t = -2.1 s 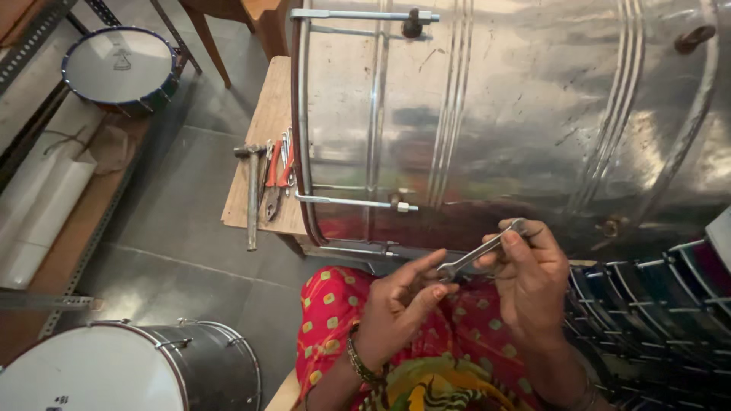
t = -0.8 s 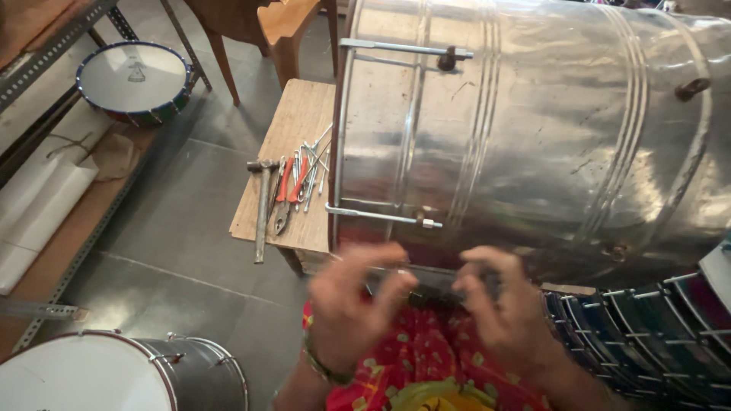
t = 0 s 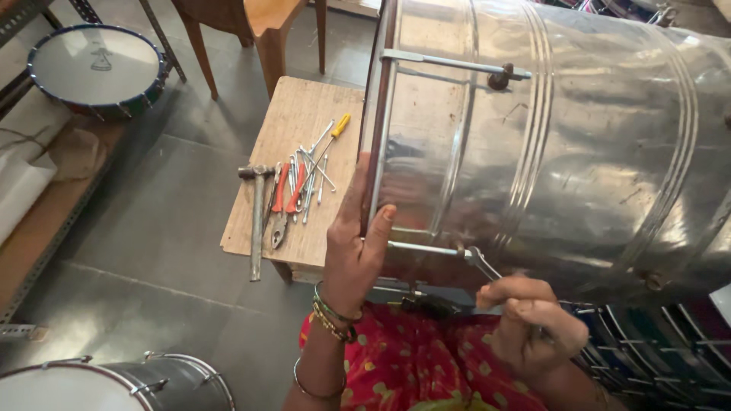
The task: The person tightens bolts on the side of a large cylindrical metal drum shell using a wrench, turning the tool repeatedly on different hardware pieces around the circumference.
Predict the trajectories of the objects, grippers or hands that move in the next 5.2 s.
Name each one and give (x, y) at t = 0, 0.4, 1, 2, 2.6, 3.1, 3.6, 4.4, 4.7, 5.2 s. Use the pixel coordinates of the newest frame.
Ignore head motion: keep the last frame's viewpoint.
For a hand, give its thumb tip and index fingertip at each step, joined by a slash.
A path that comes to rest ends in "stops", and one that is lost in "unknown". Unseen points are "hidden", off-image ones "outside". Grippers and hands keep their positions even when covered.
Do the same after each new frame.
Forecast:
large steel drum shell: (571, 154) (572, 159) (581, 177) (528, 159) (535, 170) (575, 190) (581, 182) (565, 148) (584, 152) (592, 150)
steel open-ended wrench: (503, 285) (507, 257) (572, 284) outside outside hidden hidden hidden hidden (582, 302)
left hand: (389, 209)/(362, 156) (386, 213)/(361, 158) (382, 223)/(362, 172) outside (371, 55)/(365, 61) (325, 224)/(313, 192) (332, 224)/(322, 195) (370, 197)/(365, 171) (414, 230)/(392, 218) (418, 231)/(395, 220)
right hand: (511, 301)/(521, 301) (503, 250)/(511, 235) (584, 276)/(592, 259) outside outside unknown

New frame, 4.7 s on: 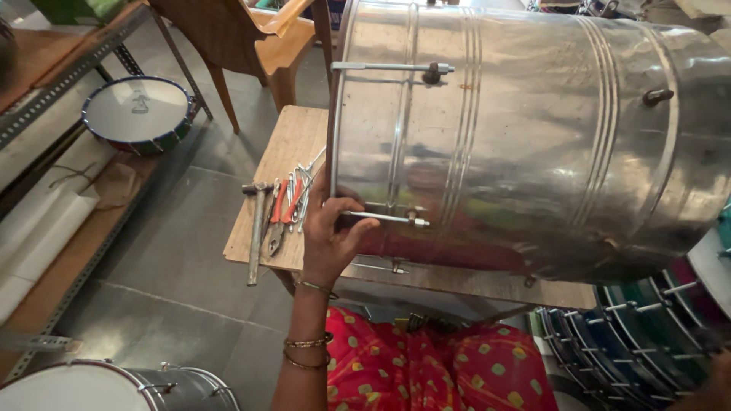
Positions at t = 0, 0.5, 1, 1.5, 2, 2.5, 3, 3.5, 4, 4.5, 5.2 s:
large steel drum shell: (531, 143) (531, 140) (516, 131) (523, 134) (520, 135) (516, 137) (522, 136) (517, 139) (519, 137) (516, 138) (522, 138)
steel open-ended wrench: hidden (512, 266) (450, 249) (453, 196) (450, 253) (476, 193) (463, 224) (467, 243) (448, 194) (438, 247) (468, 240)
right hand: (684, 255)/(665, 257) (526, 259)/(548, 245) (456, 260)/(472, 260) (461, 170)/(464, 159) (450, 267)/(470, 268) (483, 178)/(493, 171) (464, 214)/(477, 206) (475, 237)/(484, 233) (456, 175)/(458, 161) (444, 257)/(450, 258) (468, 232)/(478, 223)

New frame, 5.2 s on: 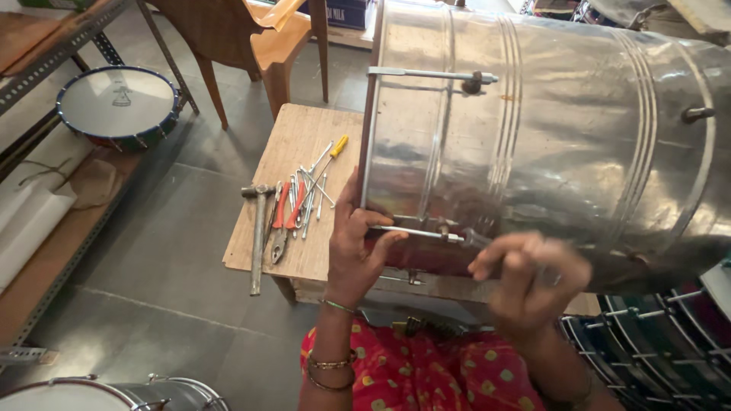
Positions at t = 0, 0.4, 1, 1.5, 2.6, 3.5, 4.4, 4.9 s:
steel open-ended wrench: (508, 256) (489, 242) (505, 261) (494, 212) (612, 151) hidden (630, 99) (625, 125)
right hand: (508, 247)/(520, 238) (492, 227)/(499, 218) (508, 248)/(523, 242) (501, 193)/(505, 176) (662, 138)/(665, 126) (675, 99)/(657, 112) (678, 90)/(649, 99) (652, 115)/(665, 107)

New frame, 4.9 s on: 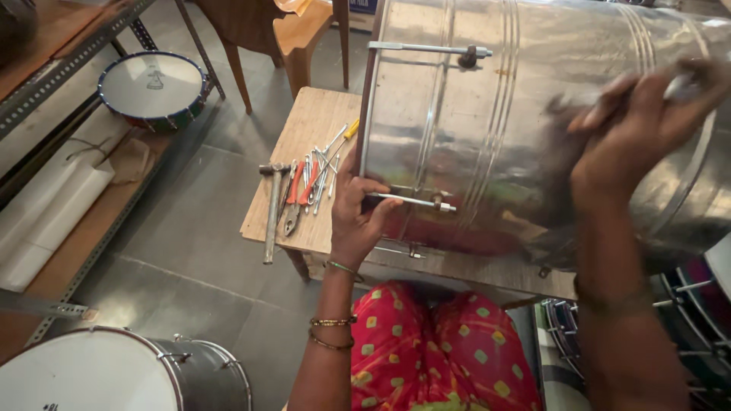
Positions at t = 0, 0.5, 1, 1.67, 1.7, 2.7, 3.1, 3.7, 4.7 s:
steel open-ended wrench: (623, 99) (473, 231) (483, 186) (467, 233) (465, 233) (491, 192) (476, 234) (476, 240) (464, 185)
left hand: (398, 201)/(382, 193) (400, 203)/(381, 194) (402, 204)/(383, 194) (405, 206)/(384, 194) (405, 206)/(384, 194) (405, 206)/(383, 195) (407, 205)/(383, 193) (409, 211)/(386, 197) (387, 194)/(377, 187)
right hand: (649, 89)/(663, 80) (476, 240)/(490, 236) (490, 171)/(495, 156) (468, 248)/(479, 245) (465, 249)/(478, 249) (505, 174)/(514, 159) (486, 236)/(490, 242) (477, 267)/(495, 273) (468, 175)/(471, 154)

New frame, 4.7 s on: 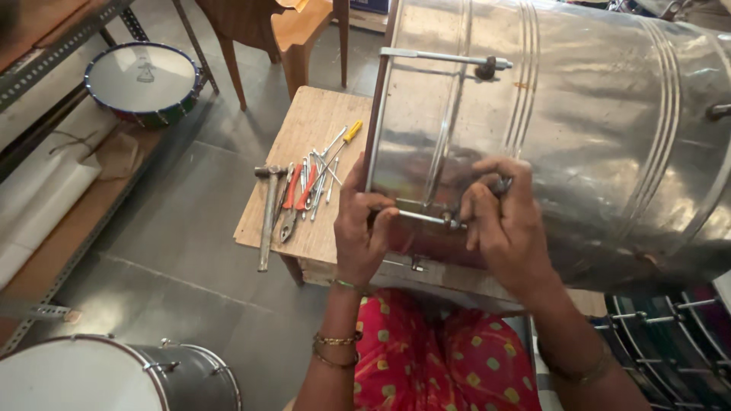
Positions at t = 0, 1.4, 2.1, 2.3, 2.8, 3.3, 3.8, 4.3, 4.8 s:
steel open-ended wrench: (476, 201) (505, 205) (505, 278) (493, 258) (491, 210) (531, 241) (471, 250) (483, 201) (470, 252)
left hand: (394, 207)/(384, 199) (372, 214)/(357, 182) (376, 217)/(360, 185) (376, 217)/(360, 185) (371, 215)/(358, 184) stops
right hand: (481, 191)/(485, 169) (521, 190)/(533, 172) (496, 298)/(518, 297) (484, 272)/(505, 278) (495, 199)/(503, 184) (537, 231)/(553, 223) (456, 250)/(459, 259) (487, 193)/(491, 164) (459, 263)/(465, 269)

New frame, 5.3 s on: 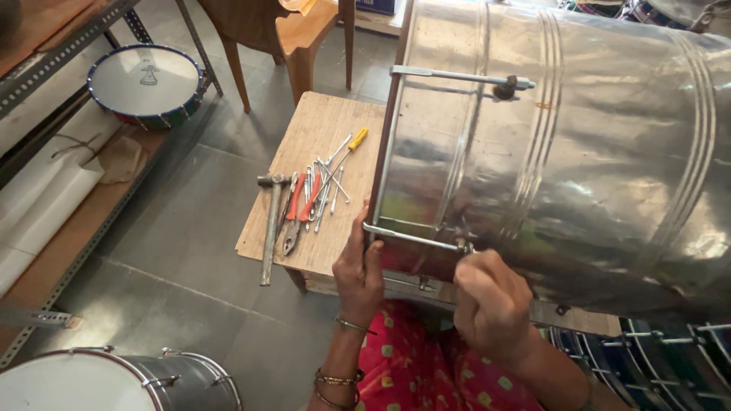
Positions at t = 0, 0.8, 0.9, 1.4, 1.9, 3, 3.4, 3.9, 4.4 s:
large steel drum shell: (592, 162) (591, 172) (589, 171) (577, 159) (587, 167) (584, 161) (569, 161) (576, 164) (580, 163)
steel open-ended wrench: (474, 260) (504, 277) (492, 279) (475, 272) (497, 239) (525, 259) (525, 262) (517, 278) (522, 283)
left hand: (375, 241)/(360, 206) (380, 236)/(363, 200) (380, 237)/(364, 201) (378, 243)/(363, 207) (373, 240)/(360, 208) (412, 152)/(387, 108) (414, 156)/(386, 111) (416, 156)/(390, 113) (419, 151)/(392, 104)
right hand: (464, 264)/(465, 260) (505, 278)/(520, 279) (488, 290)/(503, 293) (464, 289)/(470, 296) (494, 230)/(506, 198) (530, 258)/(558, 248) (537, 252)/(567, 236) (517, 272)/(547, 274) (507, 280)/(531, 278)

